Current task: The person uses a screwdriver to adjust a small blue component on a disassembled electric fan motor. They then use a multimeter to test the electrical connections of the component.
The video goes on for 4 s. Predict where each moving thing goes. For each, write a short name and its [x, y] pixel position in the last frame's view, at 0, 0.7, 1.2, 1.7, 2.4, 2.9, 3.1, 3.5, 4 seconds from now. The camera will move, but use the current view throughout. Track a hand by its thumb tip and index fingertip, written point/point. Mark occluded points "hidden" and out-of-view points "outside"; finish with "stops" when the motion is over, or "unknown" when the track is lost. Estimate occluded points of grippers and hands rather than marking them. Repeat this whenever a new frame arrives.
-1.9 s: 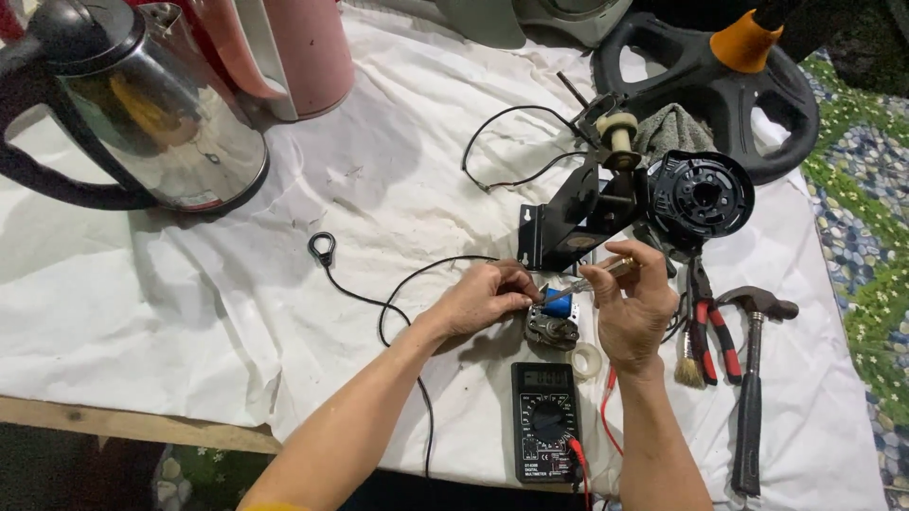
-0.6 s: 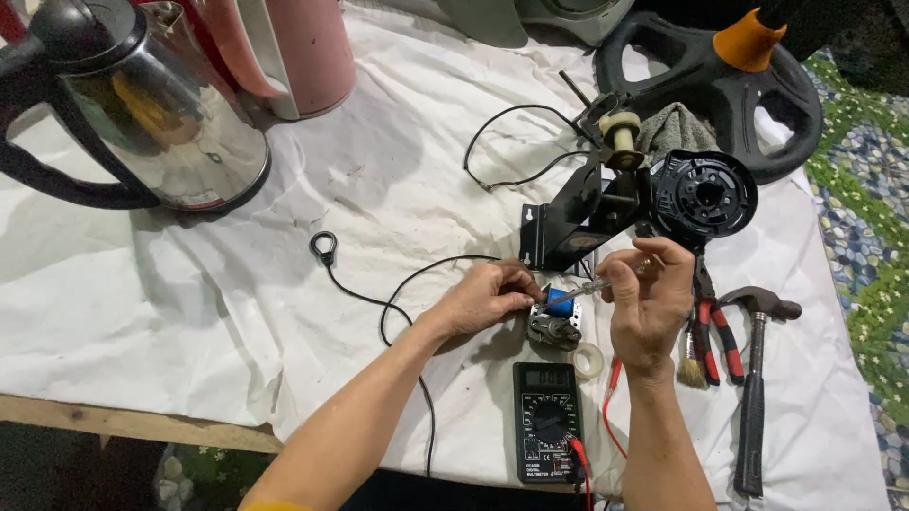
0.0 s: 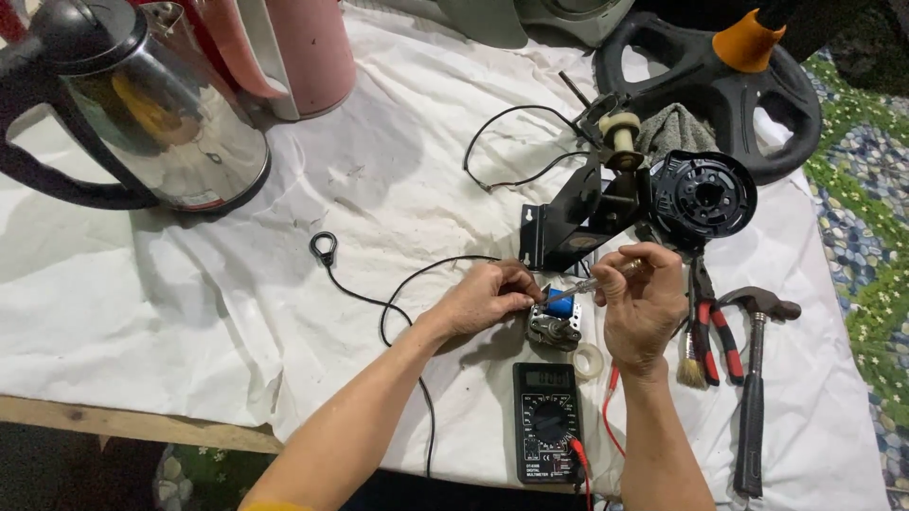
right hand: [600, 260]/[625, 249] [595, 268]/[601, 248] [580, 270]/[603, 251] [606, 270]/[595, 238] [595, 266]/[598, 239] [585, 263]/[606, 252] [588, 267]/[609, 253] [597, 264]/[610, 246] [602, 266]/[602, 238]

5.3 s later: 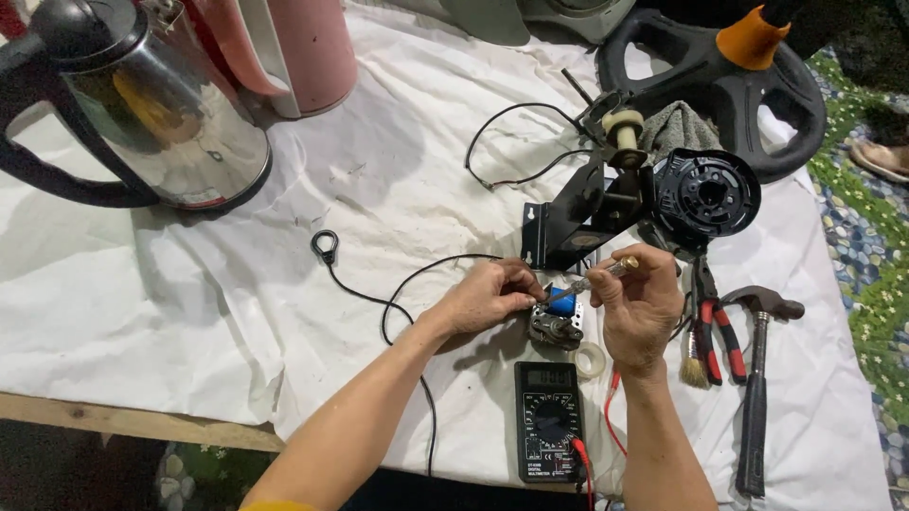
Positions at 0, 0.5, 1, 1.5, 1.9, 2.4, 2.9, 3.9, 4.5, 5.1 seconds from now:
right hand: [594, 264]/[616, 252] [590, 267]/[612, 251] [589, 272]/[607, 256] [587, 272]/[605, 255] [587, 275]/[603, 255] [589, 276]/[600, 254] [587, 279]/[592, 251] [601, 270]/[596, 233] [580, 276]/[596, 254] [602, 272]/[589, 239]

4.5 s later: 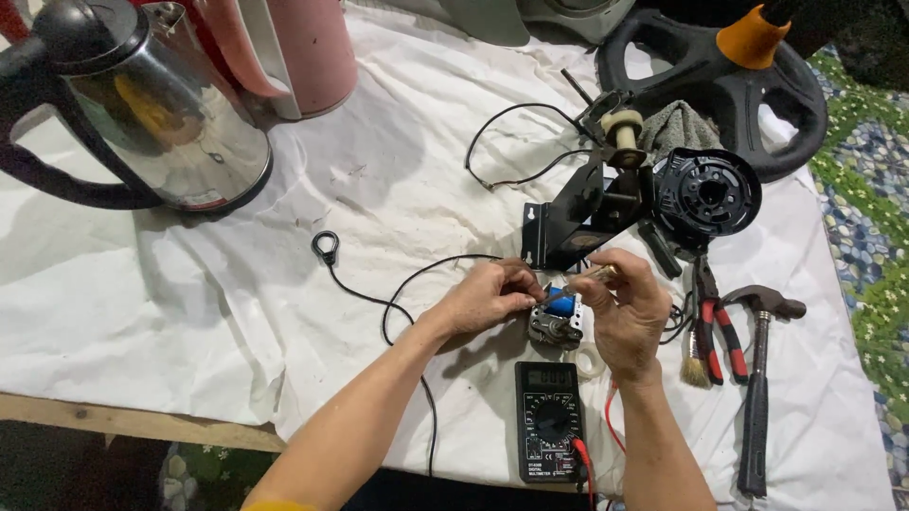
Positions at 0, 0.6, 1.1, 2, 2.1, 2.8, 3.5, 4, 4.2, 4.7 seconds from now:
right hand: [580, 277]/[596, 254] [602, 272]/[589, 240] [578, 270]/[569, 260] [638, 255]/[634, 248] [637, 255]/[633, 247] [577, 278]/[596, 254] [623, 281]/[592, 249] [595, 274]/[590, 253] [595, 277]/[588, 242] [598, 273]/[590, 244]

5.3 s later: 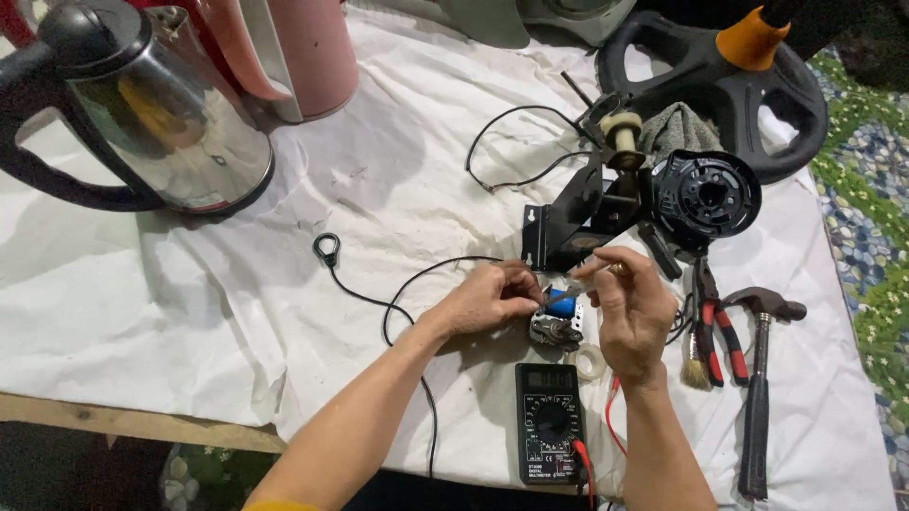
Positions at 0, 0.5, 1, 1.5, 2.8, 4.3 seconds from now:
right hand: [598, 268]/[594, 250] [594, 271]/[592, 236] [599, 273]/[585, 250] [587, 277]/[582, 253] [597, 261]/[618, 254] [597, 264]/[606, 243]

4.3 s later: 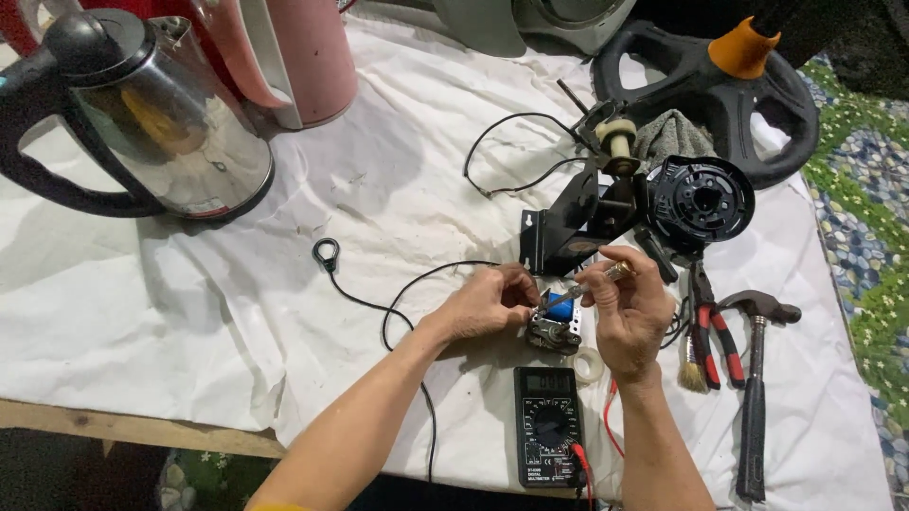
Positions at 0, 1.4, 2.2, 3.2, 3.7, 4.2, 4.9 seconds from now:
right hand: [595, 269]/[604, 248] [597, 267]/[605, 239] [587, 271]/[596, 244] [587, 271]/[597, 246] [582, 273]/[594, 245] [574, 276]/[592, 250] [574, 275]/[597, 261]

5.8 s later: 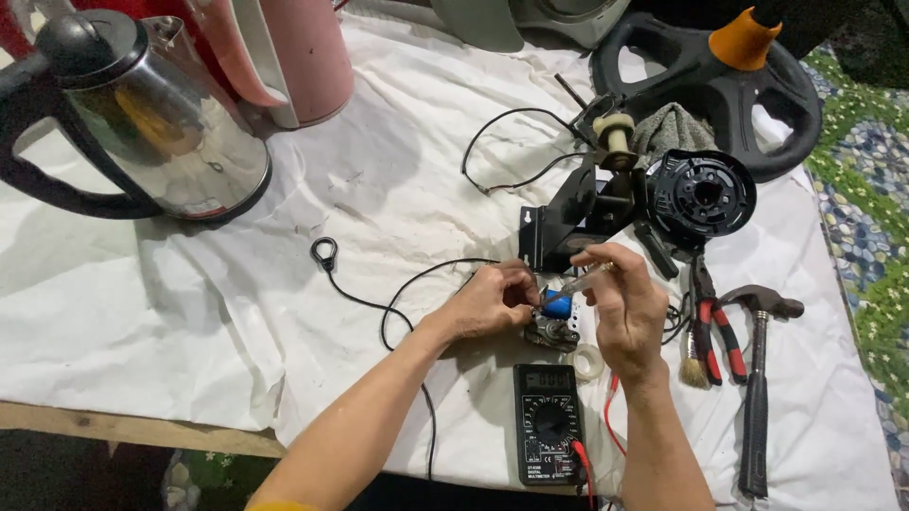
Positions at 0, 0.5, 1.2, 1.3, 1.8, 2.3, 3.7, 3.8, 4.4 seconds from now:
clear-handled tester screwdriver: [577, 285] [577, 285] [574, 285] [572, 285] [572, 285] [586, 280] [636, 303] stops
right hand: [597, 268]/[589, 249] [581, 265]/[593, 246] [595, 273]/[584, 248] [591, 272]/[587, 243] [583, 271]/[586, 245] [595, 253]/[614, 247] [672, 272]/[677, 269] [673, 272]/[676, 269] [683, 274]/[687, 268]

